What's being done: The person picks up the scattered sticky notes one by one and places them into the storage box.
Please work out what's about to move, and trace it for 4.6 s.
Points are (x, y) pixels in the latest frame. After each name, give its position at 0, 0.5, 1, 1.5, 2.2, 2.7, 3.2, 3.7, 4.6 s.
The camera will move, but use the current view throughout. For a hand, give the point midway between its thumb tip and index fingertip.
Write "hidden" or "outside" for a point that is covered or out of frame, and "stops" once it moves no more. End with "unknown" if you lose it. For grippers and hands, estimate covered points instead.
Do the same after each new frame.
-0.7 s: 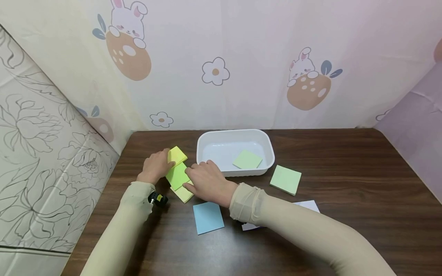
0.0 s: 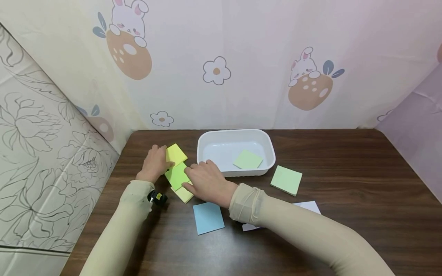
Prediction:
bright yellow sticky note pad: (175, 155) (174, 155) (173, 154) (172, 152) (171, 148) (172, 147) (174, 145) (178, 143) (188, 139)
left hand: (176, 156) (172, 152) (170, 146) (168, 144) (166, 141) (166, 140) (167, 138) (172, 136) (182, 134)
right hand: (194, 183) (194, 183) (194, 181) (192, 180) (193, 178) (196, 178) (201, 173) (205, 169) (213, 161)

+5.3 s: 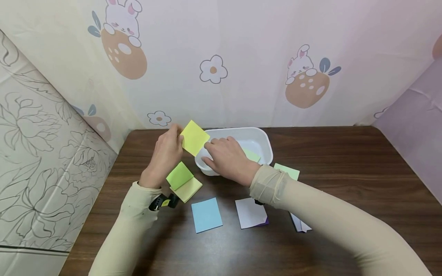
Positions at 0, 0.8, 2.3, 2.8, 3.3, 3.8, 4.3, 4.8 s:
bright yellow sticky note pad: (194, 138) (201, 142) (213, 148) (216, 152) (217, 154) (218, 155) stops
left hand: (189, 135) (197, 139) (211, 144) (215, 148) (217, 150) (217, 156) (220, 156) (222, 157)
right hand: (215, 157) (218, 156) (228, 156) (229, 157) stops

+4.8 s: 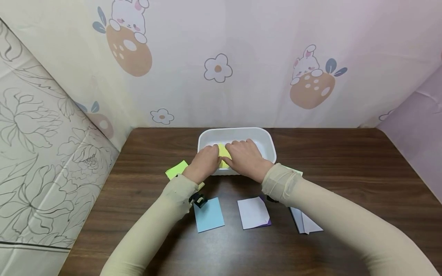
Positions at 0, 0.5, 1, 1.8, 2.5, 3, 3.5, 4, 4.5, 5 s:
left hand: (225, 157) (226, 158) (226, 156) (229, 155) (235, 154) (238, 155) (241, 156) (244, 159) (248, 160) (254, 163)
right hand: (234, 157) (236, 157) (239, 156) (243, 155) (248, 155) (251, 154) (256, 152) (262, 152) (270, 151) (278, 153)

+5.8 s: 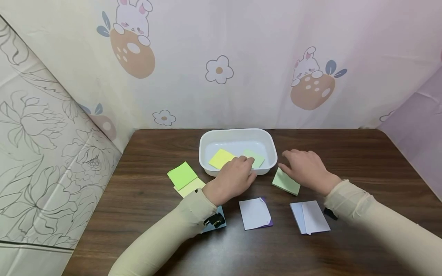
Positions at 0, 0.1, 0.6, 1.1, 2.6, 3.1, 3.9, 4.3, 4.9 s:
pale green sticky note pad: (287, 180) (287, 180) (287, 180) (287, 179) (290, 176) (292, 173) (296, 167) (298, 164) (298, 163)
left hand: (260, 169) (260, 170) (264, 173) (269, 174) (274, 174) (275, 175) (277, 173) (278, 172) (278, 170)
right hand: (290, 161) (290, 163) (291, 171) (292, 176) (299, 168) (300, 166) (305, 158) (308, 155) (308, 153)

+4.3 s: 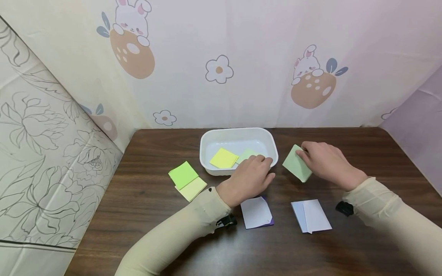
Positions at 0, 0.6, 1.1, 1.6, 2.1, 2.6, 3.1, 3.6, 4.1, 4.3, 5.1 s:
pale green sticky note pad: (299, 163) (299, 162) (298, 162) (298, 160) (297, 160) (294, 160) (289, 159) (284, 158) (282, 157) (280, 156) (270, 154)
left hand: (279, 171) (278, 169) (278, 169) (278, 167) (277, 166) (275, 166) (272, 168) (270, 167) (267, 164) (266, 164) (263, 162)
right hand: (309, 154) (309, 152) (309, 152) (309, 151) (307, 151) (303, 151) (298, 150) (293, 149) (290, 148) (288, 148) (278, 144)

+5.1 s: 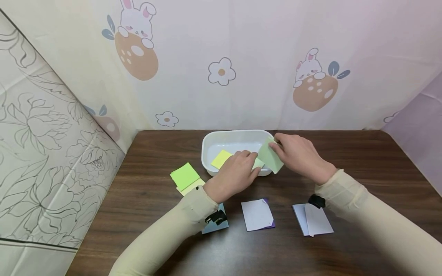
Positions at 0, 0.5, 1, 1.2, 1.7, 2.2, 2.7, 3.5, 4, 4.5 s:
pale green sticky note pad: (272, 156) (269, 154) (264, 153) (263, 152) (259, 151) (256, 152) (253, 155) stops
left hand: (265, 164) (263, 161) (261, 159) (259, 158) (254, 156) (251, 155) (248, 156) stops
right hand: (280, 146) (277, 145) (273, 145) (272, 144) (269, 144) (265, 144) (261, 149) stops

